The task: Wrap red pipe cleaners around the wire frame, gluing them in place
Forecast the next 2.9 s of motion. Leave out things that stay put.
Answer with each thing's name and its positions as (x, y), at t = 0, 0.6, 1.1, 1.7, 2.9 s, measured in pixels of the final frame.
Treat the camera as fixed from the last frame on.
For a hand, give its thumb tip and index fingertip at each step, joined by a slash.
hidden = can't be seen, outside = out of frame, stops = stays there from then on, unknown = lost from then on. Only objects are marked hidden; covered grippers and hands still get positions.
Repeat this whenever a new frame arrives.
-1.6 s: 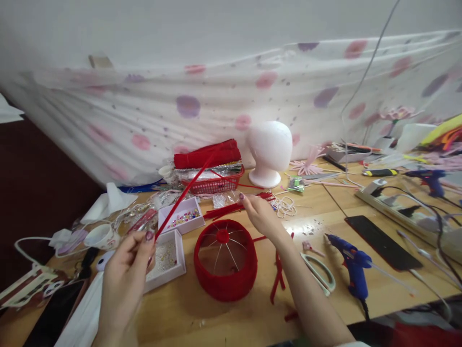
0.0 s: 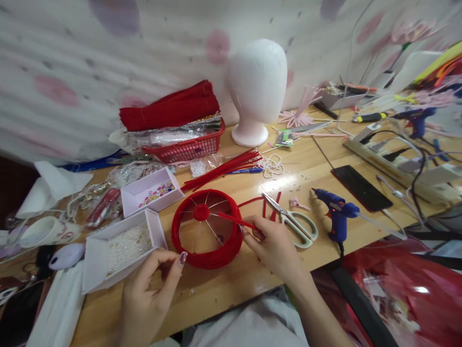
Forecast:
red pipe cleaner: (240, 222) (261, 217) (381, 228) (244, 222) (263, 227)
left hand: (178, 258)/(177, 265) (175, 261)/(173, 266) (174, 249)/(185, 241) (171, 255)/(182, 247) (192, 226)/(194, 206)
right hand: (246, 231)/(240, 230) (253, 224)/(247, 226) (321, 217)/(319, 219) (246, 225)/(242, 227) (274, 232)/(267, 237)

